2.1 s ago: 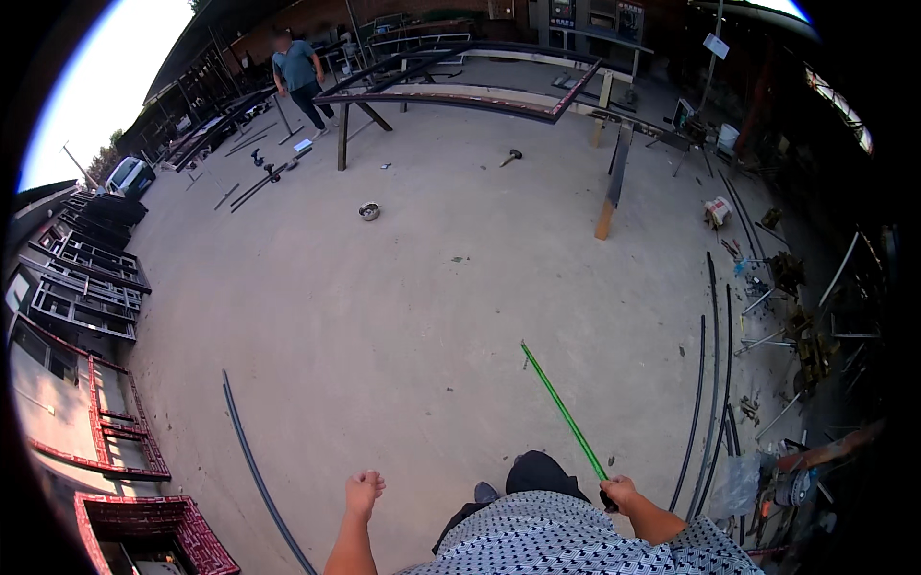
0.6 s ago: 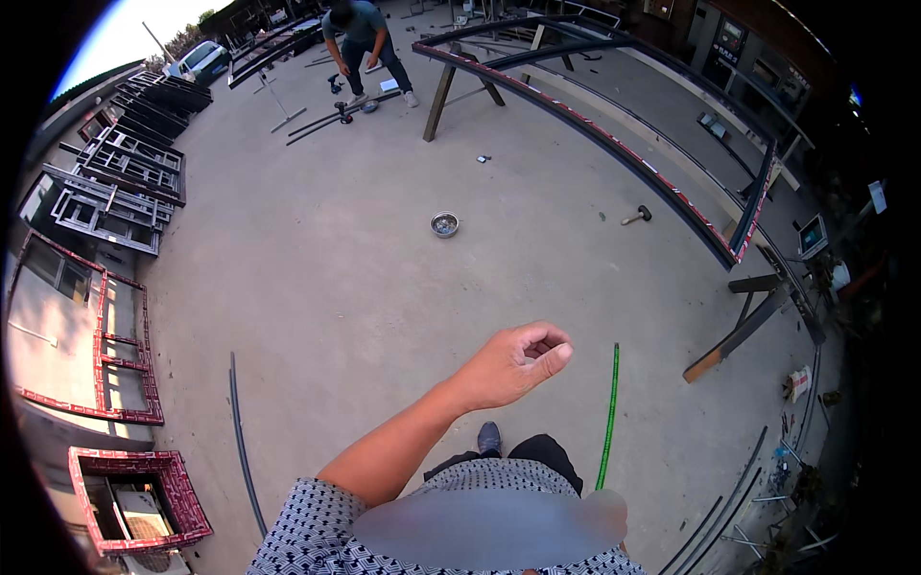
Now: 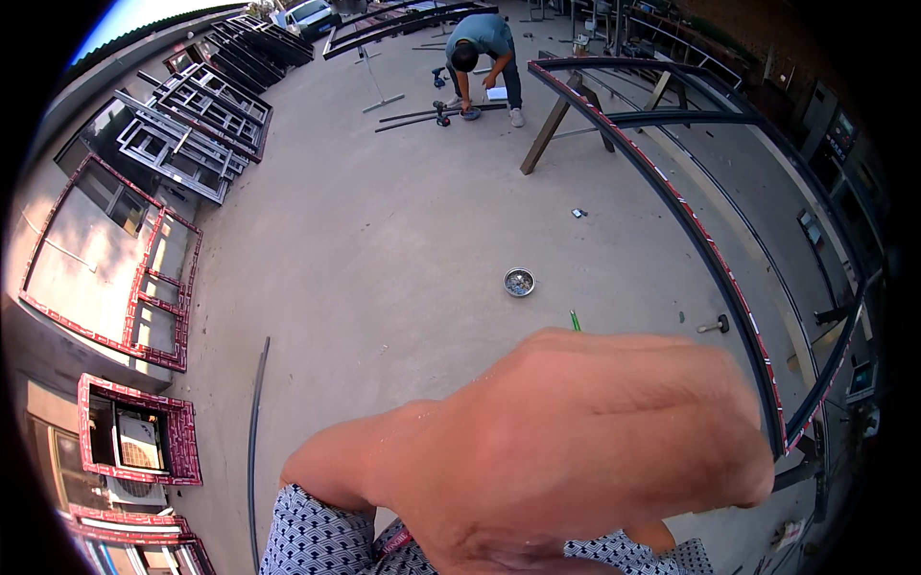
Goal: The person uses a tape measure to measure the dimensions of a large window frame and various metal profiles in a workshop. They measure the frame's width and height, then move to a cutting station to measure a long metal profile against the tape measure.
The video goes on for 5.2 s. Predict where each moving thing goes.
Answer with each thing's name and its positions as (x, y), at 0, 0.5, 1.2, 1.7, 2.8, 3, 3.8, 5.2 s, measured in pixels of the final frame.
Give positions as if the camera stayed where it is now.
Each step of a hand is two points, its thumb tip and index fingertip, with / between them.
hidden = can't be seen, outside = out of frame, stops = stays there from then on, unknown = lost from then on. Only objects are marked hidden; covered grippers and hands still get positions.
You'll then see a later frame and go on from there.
black tape measure with green blade: (576, 322) (573, 380) (531, 274) (517, 178) (506, 71) (507, 63) (517, 63) (548, 53)
left hand: outside/(721, 470) (383, 158)/(403, 175) (376, 256)/(372, 266) (386, 208)/(386, 215) (405, 123)/(404, 129) (419, 104)/(417, 109) (450, 70)/(449, 74) (488, 52)/(486, 55)
right hand: (599, 476)/(599, 479) (570, 364)/(574, 368) (526, 261)/(532, 269) (515, 169)/(520, 174) (510, 66)/(510, 68) (513, 59)/(514, 61) (524, 61)/(523, 63) (555, 51)/(553, 55)

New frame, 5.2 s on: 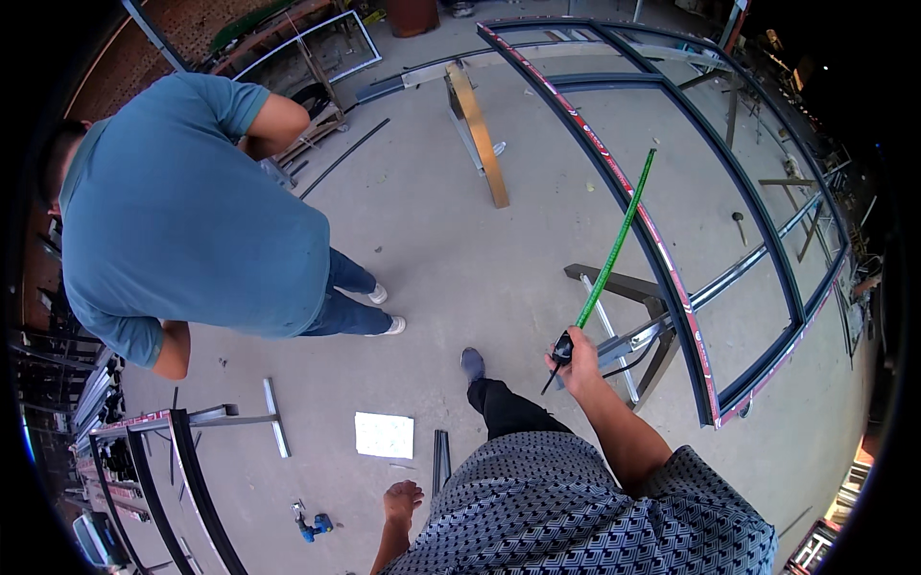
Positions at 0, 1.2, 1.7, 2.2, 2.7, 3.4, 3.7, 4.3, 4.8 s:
black tape measure with green blade: (563, 348) (453, 185) (417, 121) (400, 98) (394, 99) (389, 94) (389, 83) (408, 58) (465, 64)
left hand: (411, 482)/(415, 485) (291, 265)/(295, 273) (292, 202)/(294, 210) (281, 151)/(280, 157) (292, 98)/(292, 104) (357, 57)/(355, 61) (392, 42)/(390, 46) (440, 30)/(438, 34) (490, 11)/(489, 14)
right hand: (568, 327)/(569, 334) (462, 163)/(470, 176) (423, 105)/(430, 116) (406, 85)/(414, 95) (398, 88)/(407, 100) (392, 88)/(394, 99) (393, 77)/(393, 88) (413, 54)/(412, 62) (472, 58)/(473, 70)

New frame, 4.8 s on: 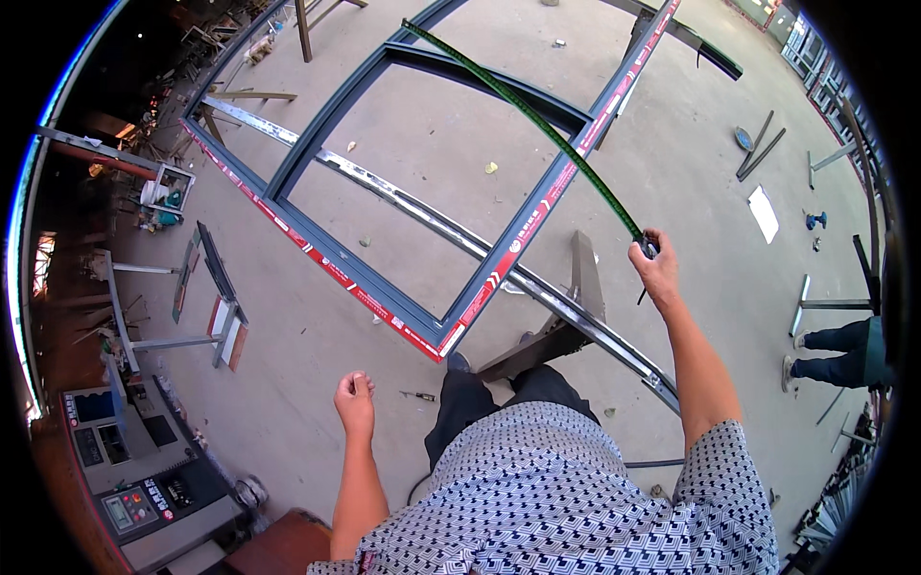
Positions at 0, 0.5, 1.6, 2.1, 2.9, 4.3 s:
black tape measure with green blade: (648, 249) (630, 190) (625, 144) (627, 143) (604, 114) (636, 145)
left hand: (359, 374)/(364, 375) (383, 218)/(375, 230) (394, 198)/(380, 218) (394, 198)/(379, 218) (394, 197)/(379, 217) (392, 189)/(377, 211)
right hand: (633, 244)/(647, 232) (615, 186)/(627, 179) (615, 143)/(621, 135) (616, 141)/(623, 134) (590, 109)/(600, 114) (625, 141)/(632, 145)

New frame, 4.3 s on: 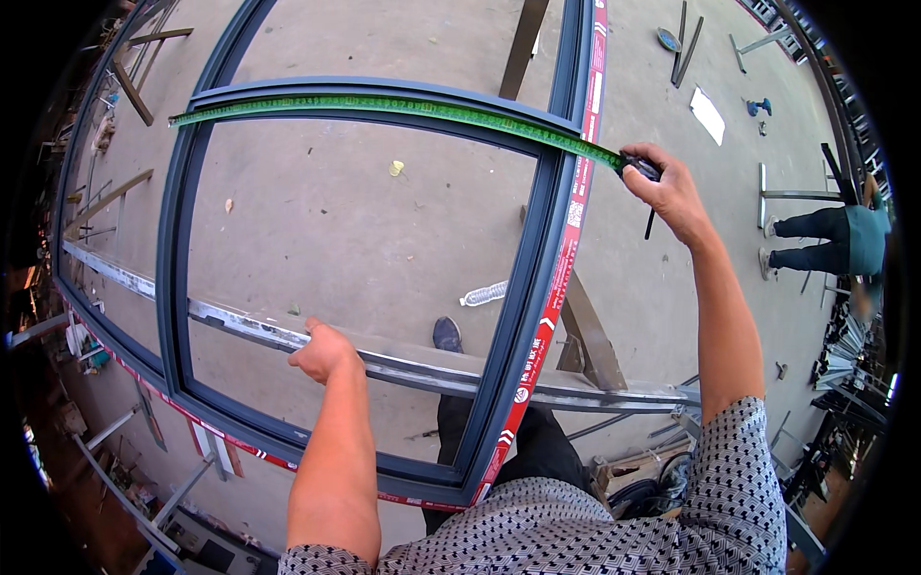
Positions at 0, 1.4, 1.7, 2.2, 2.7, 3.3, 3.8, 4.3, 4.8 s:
black tape measure with green blade: (642, 168) (671, 182) (667, 177) (659, 171) (653, 171) stops
right hand: (630, 170)/(629, 160) (659, 183)/(659, 162) (653, 179)/(654, 158) (642, 173)/(648, 149) (638, 176)/(645, 153) (635, 176)/(643, 152) (635, 175)/(641, 150) (633, 176)/(634, 146) (632, 177)/(632, 148)

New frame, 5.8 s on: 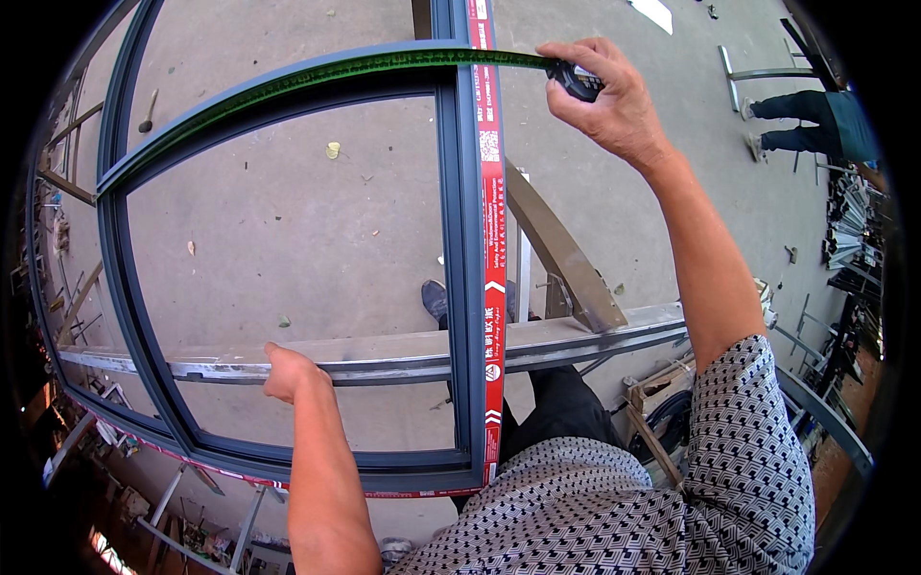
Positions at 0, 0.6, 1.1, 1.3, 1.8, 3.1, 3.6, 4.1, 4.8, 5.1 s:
black tape measure with green blade: (577, 81) (578, 83) (577, 84) (575, 83) (572, 82) (572, 81) (571, 81) (570, 81) (572, 81) (582, 103)
right hand: (557, 87)/(547, 57) (558, 90)/(547, 60) (558, 90)/(547, 60) (557, 91)/(548, 59) (555, 88)/(546, 59) (552, 86)/(546, 58) (552, 86)/(545, 59) (551, 86)/(544, 58) (553, 86)/(545, 62) (563, 108)/(553, 79)

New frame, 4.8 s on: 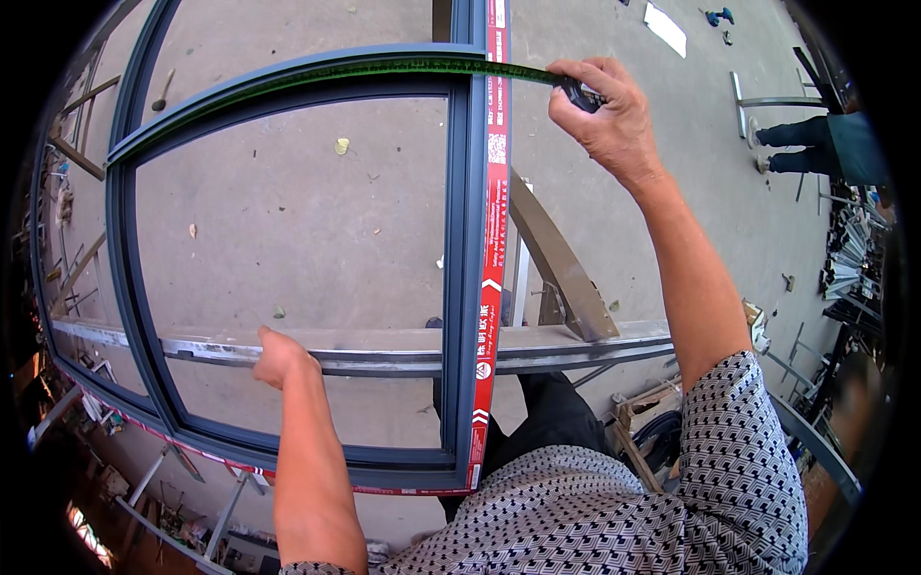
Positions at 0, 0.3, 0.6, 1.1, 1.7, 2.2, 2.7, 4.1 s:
black tape measure with green blade: (580, 95) (588, 116) (591, 193) (577, 385) (548, 456) (547, 466) (536, 477) (522, 481)
left hand: (264, 331)/(273, 358) (264, 331)/(275, 356) (268, 328)/(270, 353) (278, 322)/(282, 330) (207, 435)/(219, 430) (205, 438)/(216, 421) (216, 401)/(201, 397) (201, 425)/(199, 410)
right hand: (561, 98)/(556, 74) (569, 119)/(562, 91) (567, 198)/(562, 167) (568, 386)/(564, 366) (539, 453)/(531, 441) (541, 462)/(531, 453) (525, 475)/(521, 462) (510, 482)/(510, 469)

